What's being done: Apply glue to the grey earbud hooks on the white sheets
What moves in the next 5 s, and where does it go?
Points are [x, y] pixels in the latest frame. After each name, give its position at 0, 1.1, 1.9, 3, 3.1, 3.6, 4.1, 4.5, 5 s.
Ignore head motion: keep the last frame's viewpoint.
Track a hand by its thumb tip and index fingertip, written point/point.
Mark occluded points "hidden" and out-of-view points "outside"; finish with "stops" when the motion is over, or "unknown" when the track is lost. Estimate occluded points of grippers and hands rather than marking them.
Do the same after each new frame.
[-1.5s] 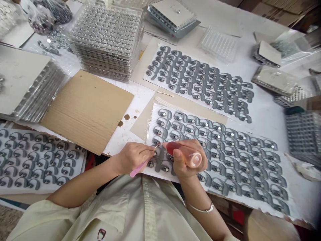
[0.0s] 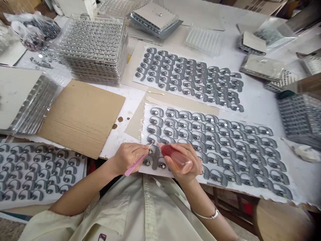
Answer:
red glue squeeze bottle: [176, 157] [169, 166] [164, 170] [169, 166] [169, 166] [167, 166] [164, 167] [165, 167] [211, 153]
thin pink tweezers: [136, 163] [136, 162] [136, 157] [134, 145] [134, 145] [135, 142] [128, 135] [121, 151] [125, 181]
large white sheet of grey earbud hooks: [209, 149] [209, 149] [209, 149] [209, 149] [209, 149] [209, 149] [209, 149] [209, 149] [215, 153]
left hand: [144, 153]/[149, 154] [144, 153]/[149, 154] [147, 151]/[149, 152] [146, 146]/[146, 146] [145, 146]/[146, 146] [147, 145]/[146, 144] [143, 137]/[142, 135] [136, 145]/[135, 145] [141, 177]/[140, 177]
right hand: [165, 153]/[172, 147] [160, 161]/[165, 154] [155, 164]/[160, 157] [159, 161]/[164, 155] [159, 162]/[165, 155] [157, 161]/[163, 154] [156, 162]/[160, 154] [156, 162]/[162, 155] [215, 152]/[200, 151]

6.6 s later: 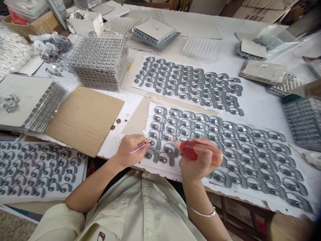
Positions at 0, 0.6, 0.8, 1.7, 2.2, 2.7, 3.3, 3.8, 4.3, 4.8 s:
red glue squeeze bottle: [198, 151] [195, 151] [195, 151] [194, 152] [174, 152] [171, 151] [172, 151] [172, 151] [174, 153] [176, 158]
thin pink tweezers: [140, 147] [140, 147] [140, 150] [135, 159] [140, 169] [139, 169] [139, 169] [140, 169] [139, 169] [137, 163]
left hand: [148, 144]/[149, 144] [149, 143]/[149, 143] [150, 145]/[150, 144] [147, 153]/[150, 152] [146, 155]/[150, 158] [146, 155]/[150, 158] [146, 155]/[151, 157] [147, 155]/[150, 157] [146, 155]/[151, 157] [146, 153]/[148, 156]
right hand: [205, 150]/[197, 148] [201, 150]/[194, 150] [200, 150]/[194, 147] [197, 151]/[192, 148] [165, 150]/[170, 145] [162, 147]/[167, 143] [164, 148]/[169, 143] [163, 148]/[169, 145] [164, 148]/[171, 147] [167, 154]/[176, 149]

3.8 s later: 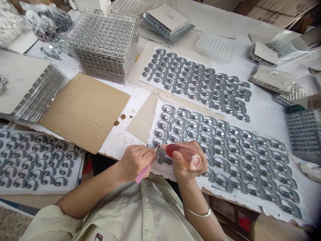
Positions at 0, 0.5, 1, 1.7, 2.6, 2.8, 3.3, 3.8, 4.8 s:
red glue squeeze bottle: [182, 155] [184, 157] [187, 162] [183, 161] [182, 164] [182, 165] [201, 174] [186, 171] [183, 169]
thin pink tweezers: [144, 170] [144, 170] [142, 164] [142, 164] [142, 163] [142, 163] [144, 141] [140, 142] [140, 141]
left hand: [153, 156]/[156, 159] [152, 156]/[157, 158] [151, 154]/[154, 158] [151, 154]/[154, 157] [151, 155]/[154, 157] [151, 155]/[154, 158] [153, 146]/[152, 148] stops
right hand: [172, 150]/[179, 148] [173, 151]/[181, 150] [177, 158]/[186, 153] [174, 155]/[184, 151] [171, 159]/[184, 155] [170, 159]/[184, 154] [187, 169]/[202, 158] [174, 163]/[183, 160] [171, 162]/[180, 158]

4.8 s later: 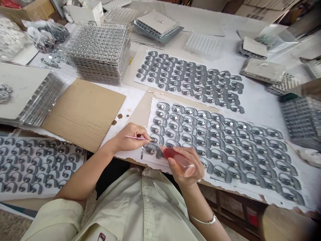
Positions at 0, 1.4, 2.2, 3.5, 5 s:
red glue squeeze bottle: [179, 161] [175, 160] [183, 170] [173, 166] [172, 169]
thin pink tweezers: [137, 138] [138, 137] [133, 172] [135, 180] [136, 180]
left hand: [149, 142]/[148, 142] [148, 142]/[149, 142] [144, 163]/[148, 165] [143, 163]/[147, 167] [144, 164]/[146, 168]
right hand: [167, 155]/[175, 150] [164, 157]/[171, 149] [175, 171]/[177, 159] [165, 162]/[168, 157] [164, 166]/[171, 162]

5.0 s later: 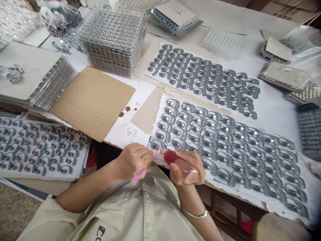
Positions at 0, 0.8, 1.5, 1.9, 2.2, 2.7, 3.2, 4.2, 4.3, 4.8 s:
red glue squeeze bottle: [179, 166] [182, 174] [177, 172] [175, 173] [175, 175] [171, 177] [181, 178] [180, 176] [181, 174] [179, 173]
thin pink tweezers: [140, 173] [139, 170] [140, 170] [140, 170] [140, 170] [140, 170] [139, 158] [137, 152] [137, 151] [138, 149]
left hand: [149, 158]/[150, 162] [150, 157]/[152, 160] [149, 157]/[151, 161] [150, 158]/[151, 161] [149, 158]/[149, 161] [150, 158]/[150, 162] [150, 153]/[150, 156] [150, 152]/[150, 153] [150, 151]/[150, 152] [150, 151]/[150, 150]
right hand: [171, 162]/[178, 158] [173, 171]/[181, 163] [166, 169]/[177, 159] [163, 169]/[175, 161] [163, 169]/[172, 162] [160, 170]/[170, 165] [171, 174]/[183, 175] [170, 172]/[179, 166] [172, 170]/[179, 163] [170, 170]/[177, 163]

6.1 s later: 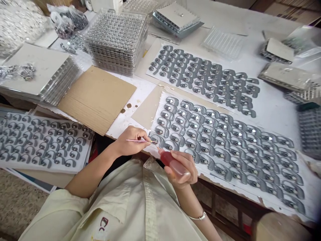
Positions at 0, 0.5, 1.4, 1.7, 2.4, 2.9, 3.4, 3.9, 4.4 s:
red glue squeeze bottle: [174, 166] [251, 161] [200, 155] [195, 152] [194, 152] [198, 152] [197, 152] [210, 165] [202, 163]
thin pink tweezers: [139, 141] [131, 152] [160, 179] [162, 181] [161, 181] [161, 181] [161, 180] [158, 176] [157, 171]
left hand: [150, 144]/[149, 144] [147, 148]/[147, 149] [168, 160]/[168, 163] [169, 160]/[167, 164] [168, 160]/[167, 165] [168, 161]/[167, 165] [165, 162]/[167, 165] [166, 158]/[170, 163] [165, 158]/[171, 161]
right hand: [167, 166]/[173, 155] [263, 162]/[246, 150] [190, 150]/[193, 148] [184, 146]/[188, 147] [184, 145]/[187, 148] [188, 145]/[190, 147] [187, 146]/[188, 150] [203, 162]/[201, 155] [192, 157]/[197, 152]

